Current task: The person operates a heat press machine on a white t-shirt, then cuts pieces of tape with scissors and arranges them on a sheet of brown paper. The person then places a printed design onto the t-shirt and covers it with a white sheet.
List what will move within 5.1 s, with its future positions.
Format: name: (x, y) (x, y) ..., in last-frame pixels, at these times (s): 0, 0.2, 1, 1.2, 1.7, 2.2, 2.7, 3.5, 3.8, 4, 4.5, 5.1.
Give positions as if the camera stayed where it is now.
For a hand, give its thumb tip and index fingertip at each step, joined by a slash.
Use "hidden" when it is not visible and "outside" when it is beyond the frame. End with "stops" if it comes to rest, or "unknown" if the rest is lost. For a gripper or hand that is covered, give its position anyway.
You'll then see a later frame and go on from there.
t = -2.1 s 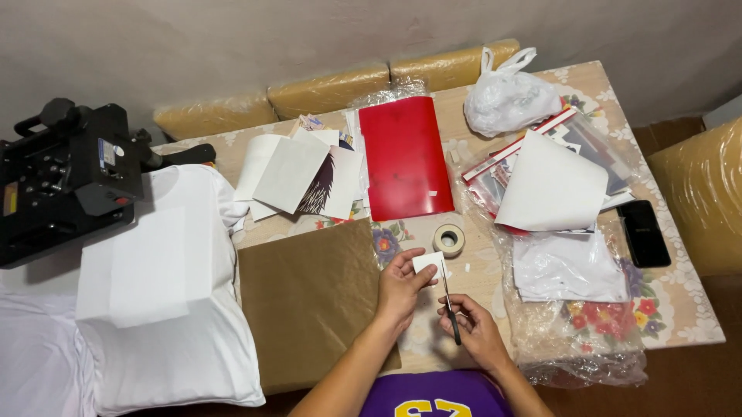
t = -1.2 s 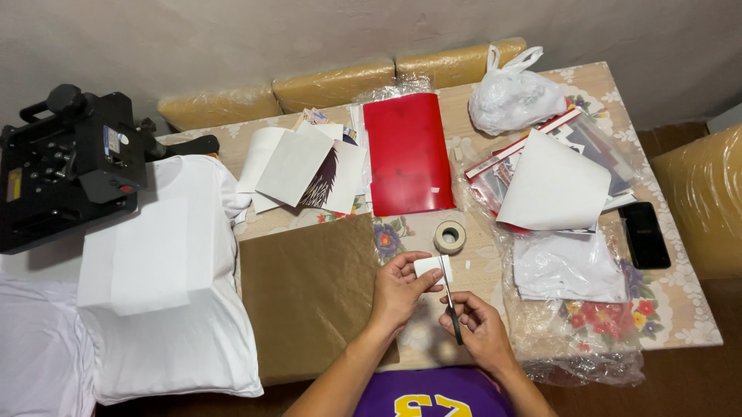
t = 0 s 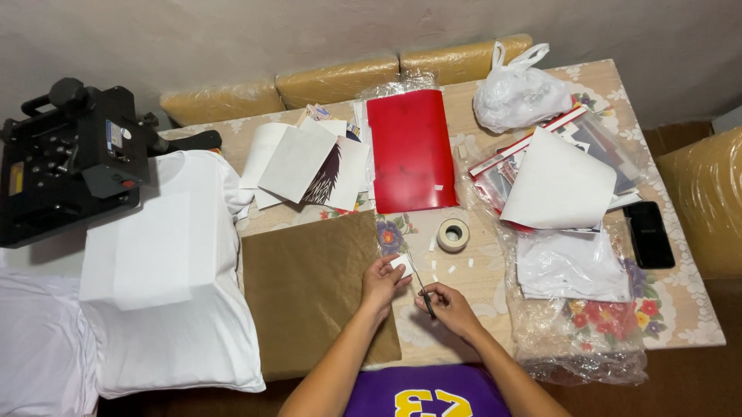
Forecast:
black-handled scissors: (424, 294) (427, 295) (432, 299) (430, 296) (430, 294) (429, 295) (430, 295) (430, 297) (429, 297) (430, 300) (455, 314) (476, 336)
small piece of white paper: (402, 265) (407, 266) (413, 264) (409, 262) (414, 264) (413, 262) (409, 257) (417, 262) (415, 261) (404, 262) (410, 271) hidden
left hand: (402, 266)/(396, 257) (409, 266)/(403, 258) (417, 267)/(410, 257) (412, 264)/(405, 256) (418, 266)/(409, 259) (417, 266)/(408, 259) (405, 257)/(402, 254) (415, 259)/(413, 258) (415, 258)/(412, 257) (403, 259)/(400, 259) (411, 273)/(409, 272) (444, 265)/(432, 260)
right hand: (417, 303)/(420, 296) (419, 302)/(421, 293) (422, 306)/(425, 295) (422, 301)/(423, 294) (420, 301)/(419, 295) (420, 304)/(422, 294) (421, 300)/(421, 296) (420, 301)/(422, 294) (419, 303)/(421, 293) (419, 300)/(420, 302) (445, 319)/(452, 321) (464, 340)/(472, 344)

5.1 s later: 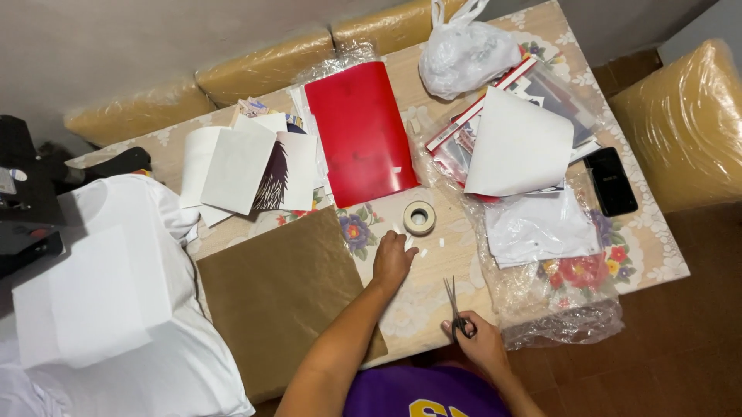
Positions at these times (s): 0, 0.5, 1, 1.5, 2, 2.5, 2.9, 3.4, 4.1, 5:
black-handled scissors: (457, 316) (456, 315) (456, 315) (453, 312) (449, 309) (451, 308) (451, 308) (451, 296) (435, 252) (432, 262)
small piece of white paper: hidden hidden hidden (380, 251) (390, 248) (393, 235) (393, 229) (399, 240) (396, 275) (395, 290)
left hand: (416, 248)/(403, 246) (401, 246)/(403, 232) (408, 242)/(408, 243) (386, 242)/(380, 237) (393, 251)/(389, 247) (396, 227)/(389, 228) (395, 228)/(390, 223) (402, 231)/(397, 232) (402, 283)/(397, 271) (391, 297)/(392, 290)
right hand: (446, 324)/(454, 325) (446, 321)/(454, 321) (446, 322)/(453, 321) (442, 320)/(450, 318) (440, 318)/(445, 318) (440, 316)/(447, 315) (440, 317)/(447, 316) (441, 301)/(443, 289) (410, 266)/(426, 248) (406, 282)/(419, 258)

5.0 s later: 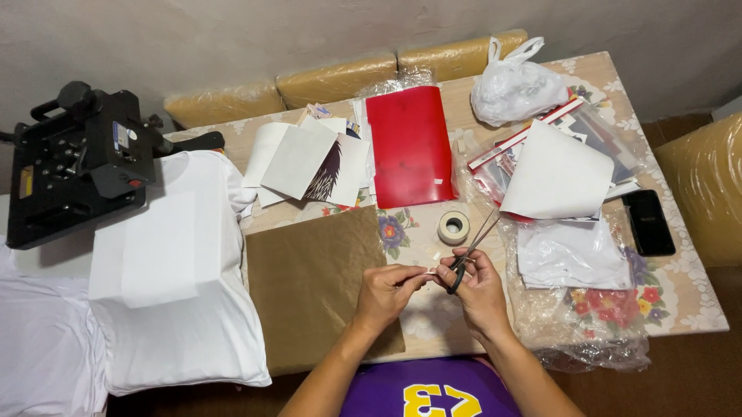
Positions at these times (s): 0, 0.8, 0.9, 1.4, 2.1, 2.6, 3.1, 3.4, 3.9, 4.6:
black-handled scissors: (467, 255) (472, 260) (472, 260) (469, 262) (468, 263) (471, 266) (475, 264) (472, 265) (475, 269) (460, 298)
small piece of white paper: (430, 272) (431, 277) (427, 280) (425, 282) (433, 282) (433, 279) (438, 278) (439, 280) (435, 280) (442, 253)
left hand: (427, 275)/(429, 268) (430, 283)/(431, 268) (430, 289)/(430, 264) (430, 290)/(429, 278) (428, 281)/(434, 276) (425, 279)/(427, 273) (433, 284)/(434, 279) (438, 286)/(439, 284) (427, 284)/(428, 273) (432, 261)/(431, 254)
right hand: (440, 268)/(455, 251) (447, 277)/(461, 253) (445, 277)/(461, 253) (442, 280)/(459, 256) (440, 282)/(458, 256) (445, 281)/(467, 257) (445, 283)/(467, 256) (443, 284)/(463, 258) (446, 285)/(472, 257) (446, 311)/(445, 287)

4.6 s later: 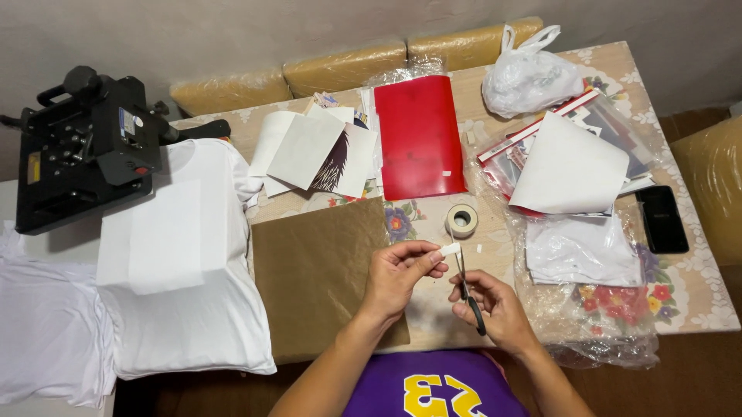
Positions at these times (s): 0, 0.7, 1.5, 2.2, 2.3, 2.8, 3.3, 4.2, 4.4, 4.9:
black-handled scissors: (467, 294) (465, 292) (444, 275) (444, 276) (446, 279) (454, 307) (457, 307) (455, 314) stops
small piece of white paper: (450, 249) (463, 260) (443, 250) (440, 258) (436, 259) hidden hidden (441, 270) (438, 270) hidden
left hand: (439, 256)/(438, 250) (456, 264)/(454, 257) (439, 251)/(436, 246) (437, 258)/(435, 253) (435, 259)/(433, 254) (421, 252)/(417, 249) (426, 238)/(425, 233) (440, 271)/(438, 259) (438, 273)/(436, 260) (433, 202)/(429, 196)
right hand: (453, 307)/(452, 282) (448, 302)/(448, 279) (434, 280)/(437, 273) (435, 281)/(440, 275) (439, 287)/(444, 281) (455, 316)/(464, 304) (461, 318)/(467, 301) (445, 275)/(444, 264) (446, 275)/(444, 269) (477, 296)/(474, 297)

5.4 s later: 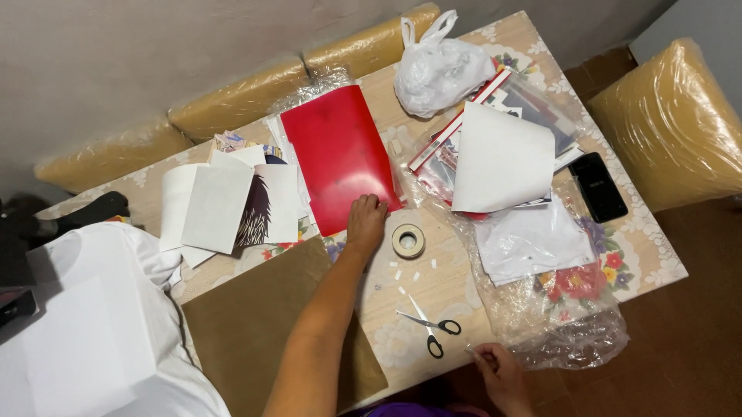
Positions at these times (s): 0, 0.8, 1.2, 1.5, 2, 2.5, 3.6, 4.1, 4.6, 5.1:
left hand: (386, 213)/(384, 204) (393, 224)/(401, 218) (399, 209)/(397, 198) (406, 208)/(401, 208) (408, 210)/(410, 204) (375, 225)/(374, 229) (375, 240)/(383, 231) (392, 226)/(397, 218) (378, 248)/(379, 240) (383, 242)/(379, 239)

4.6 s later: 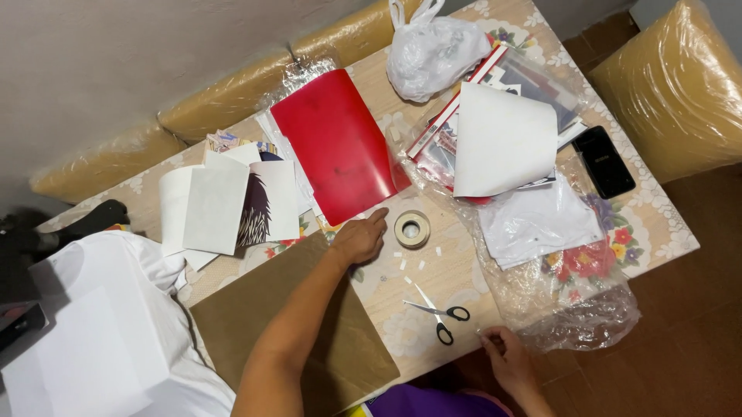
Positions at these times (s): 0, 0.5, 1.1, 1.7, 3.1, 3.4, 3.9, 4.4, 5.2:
left hand: (381, 237)/(381, 229) (386, 231)/(381, 229) (371, 248)/(368, 252) (378, 256)/(384, 248) (376, 240)/(382, 234) (354, 226)/(359, 218) (352, 219)/(352, 222) (356, 220)/(357, 222) (394, 234)/(392, 227)
right hand: (484, 337)/(480, 337) (481, 338)/(479, 339) (477, 337)/(476, 341) (432, 281)/(434, 278) (454, 307)/(454, 299) (459, 314)/(460, 308) stops

